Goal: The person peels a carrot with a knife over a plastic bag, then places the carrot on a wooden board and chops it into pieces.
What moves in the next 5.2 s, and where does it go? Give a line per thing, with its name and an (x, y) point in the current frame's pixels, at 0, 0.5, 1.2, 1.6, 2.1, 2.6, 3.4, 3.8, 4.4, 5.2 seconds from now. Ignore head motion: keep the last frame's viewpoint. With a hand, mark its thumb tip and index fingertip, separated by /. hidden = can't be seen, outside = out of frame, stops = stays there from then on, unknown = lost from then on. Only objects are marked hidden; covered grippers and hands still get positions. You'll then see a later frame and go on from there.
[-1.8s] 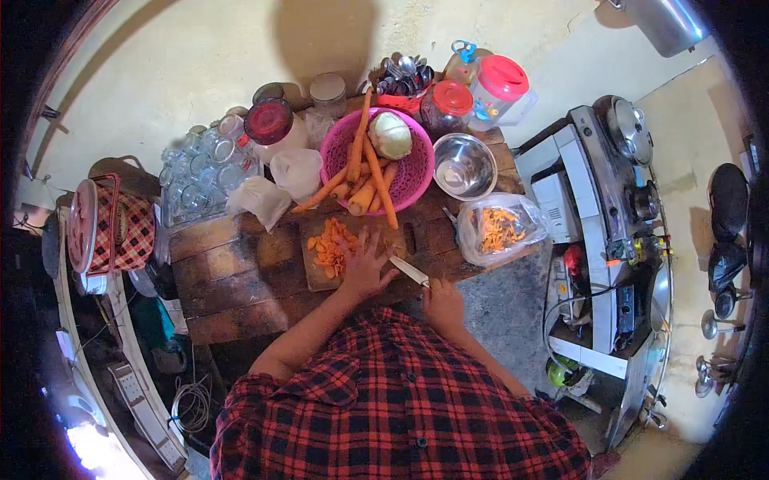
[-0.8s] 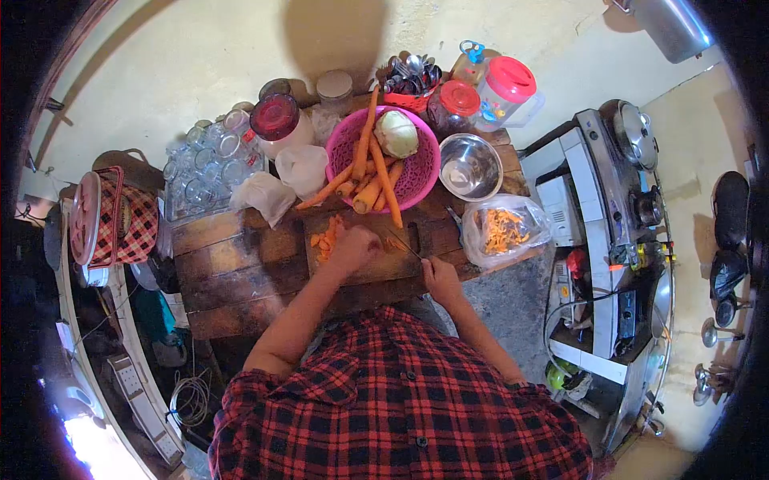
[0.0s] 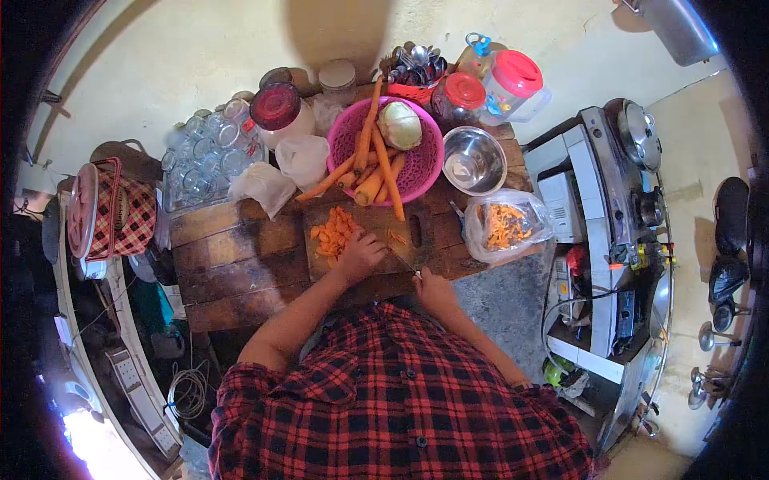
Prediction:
kitchen knife: (405, 263) (399, 257) (393, 252) (393, 253) (393, 257) (396, 261) (391, 255) (396, 255) (423, 264) (425, 262)
left hand: (380, 257)/(383, 251) (379, 256)/(383, 251) (379, 257)/(384, 251) (380, 258)/(383, 252) (382, 259)/(382, 253) (382, 258)/(382, 252) (382, 258)/(381, 252) (380, 250)/(378, 241) (391, 264)/(396, 232) (368, 233)/(373, 222)
right hand: (415, 277)/(425, 278) (409, 275)/(419, 275) (401, 270)/(412, 270) (401, 271)/(411, 270) (400, 275)/(411, 275) (399, 275)/(409, 276) (396, 272)/(405, 273) (400, 271)/(410, 269) (440, 282)/(447, 275) (442, 268)/(448, 265)

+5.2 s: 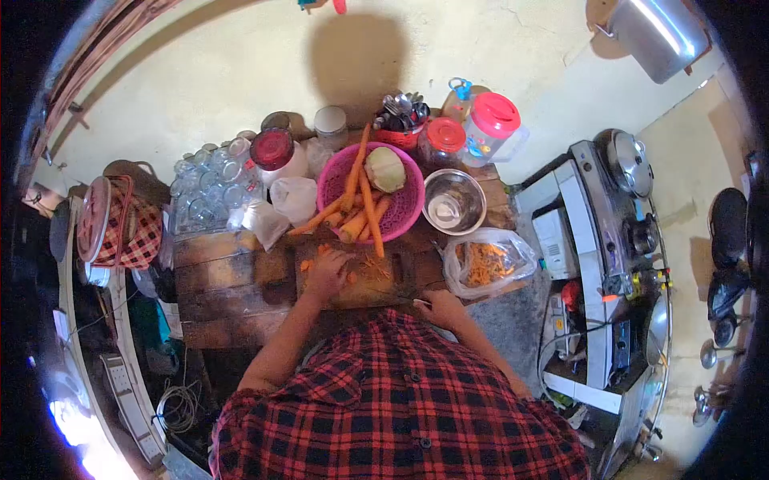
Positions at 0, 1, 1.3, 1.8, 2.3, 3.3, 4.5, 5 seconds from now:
kitchen knife: (402, 296) (403, 287) (387, 283) (384, 275) (378, 280) (380, 292) (376, 291) (373, 287)
left hand: (349, 268)/(354, 258) (353, 286)/(354, 259) (350, 280)/(347, 270) (348, 286)/(346, 275) (343, 288)/(339, 282) (360, 287)/(360, 281) (353, 296)/(359, 286) (352, 296)/(359, 286)
right hand: (419, 302)/(425, 300) (422, 297)/(426, 295) (398, 292)/(405, 289) (390, 286)/(398, 290) (386, 290)/(394, 293) (385, 304)/(396, 305) (381, 304)/(392, 306) (378, 302)/(389, 302)

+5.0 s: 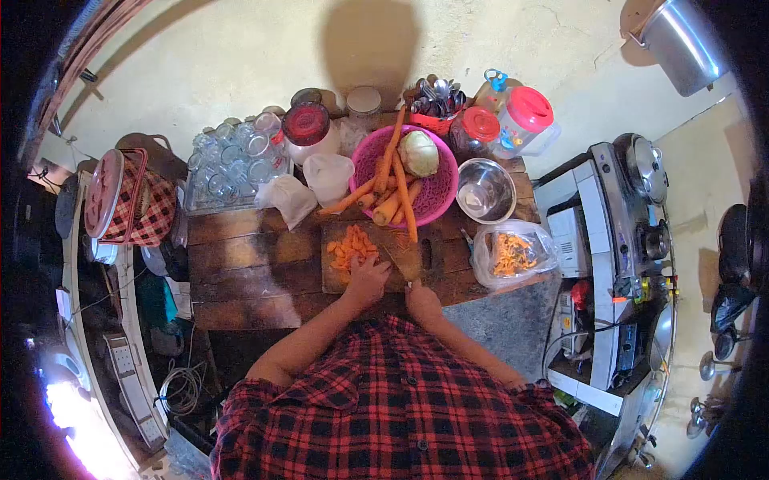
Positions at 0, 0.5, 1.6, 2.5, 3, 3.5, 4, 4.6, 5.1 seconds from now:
kitchen knife: (401, 272) (400, 270) (403, 278) (400, 277) (416, 268) (433, 272) (415, 283) (415, 260) (417, 275)
left hand: (381, 281)/(388, 270) (381, 280)/(388, 270) (380, 284)/(387, 273) (380, 286)/(386, 274) (383, 275)/(387, 256) (398, 274)/(407, 247) (358, 263)/(357, 247) (373, 272)/(374, 258) (376, 271)/(376, 262)
right hand: (406, 287)/(416, 288) (404, 285)/(414, 286) (404, 292)/(415, 292) (400, 290)/(410, 290) (428, 286)/(436, 280) (449, 289)/(454, 282) (433, 290)/(441, 288) (429, 268)/(436, 267) (433, 283)/(439, 284)

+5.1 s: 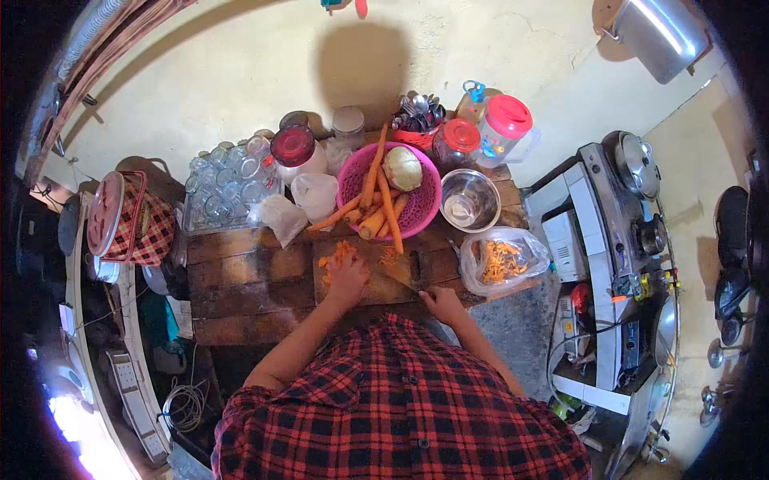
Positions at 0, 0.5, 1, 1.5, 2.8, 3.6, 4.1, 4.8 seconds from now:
kitchen knife: (406, 286) (405, 297) (398, 288) (415, 291) (400, 297) (396, 292) (388, 285) (393, 295)
left hand: (366, 283)/(365, 275) (370, 280)/(370, 276) (363, 283)/(365, 276) (374, 289)/(374, 282) (380, 290)/(380, 284) (381, 290)/(379, 286) (381, 292)/(379, 287) (377, 298)/(379, 288)
right hand: (422, 293)/(428, 294) (420, 298)/(425, 299) (411, 296)/(418, 299) (430, 299)/(438, 302) (407, 311)/(417, 310) (403, 309)/(413, 310) (394, 300)/(404, 299) (396, 306)/(405, 308)

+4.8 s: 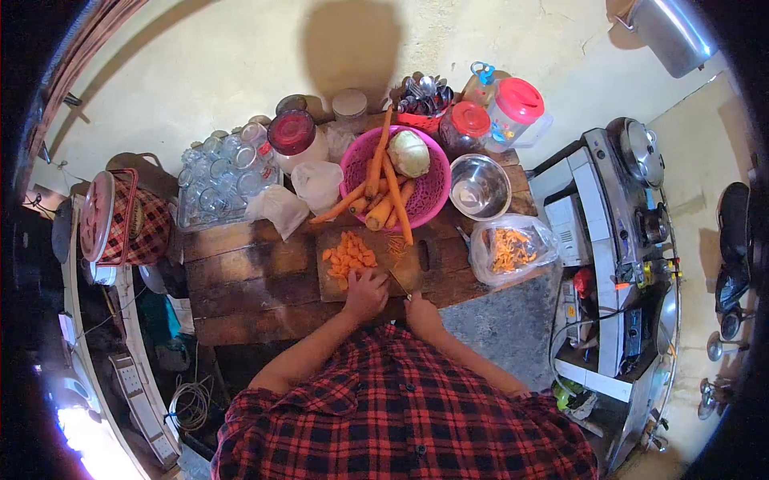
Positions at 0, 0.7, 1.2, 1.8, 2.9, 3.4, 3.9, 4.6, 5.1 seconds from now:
kitchen knife: (401, 287) (404, 278) (413, 280) (425, 269) (417, 267) (410, 270) (410, 270) (415, 282) (410, 277)
left hand: (386, 292)/(387, 281) (388, 293)/(389, 278) (361, 265)/(359, 248) (403, 282)/(404, 251) (373, 265)/(368, 260) (370, 266)/(368, 258) (394, 280)/(399, 274) (396, 289)/(397, 278) (391, 286)/(398, 273)
right hand: (405, 299)/(415, 300) (407, 292)/(417, 291) (430, 288)/(438, 284) (440, 280)/(448, 273) (425, 281)/(433, 278) (417, 277)/(424, 278) (421, 280)/(428, 286) (425, 297)/(432, 299) (416, 294)/(425, 296)

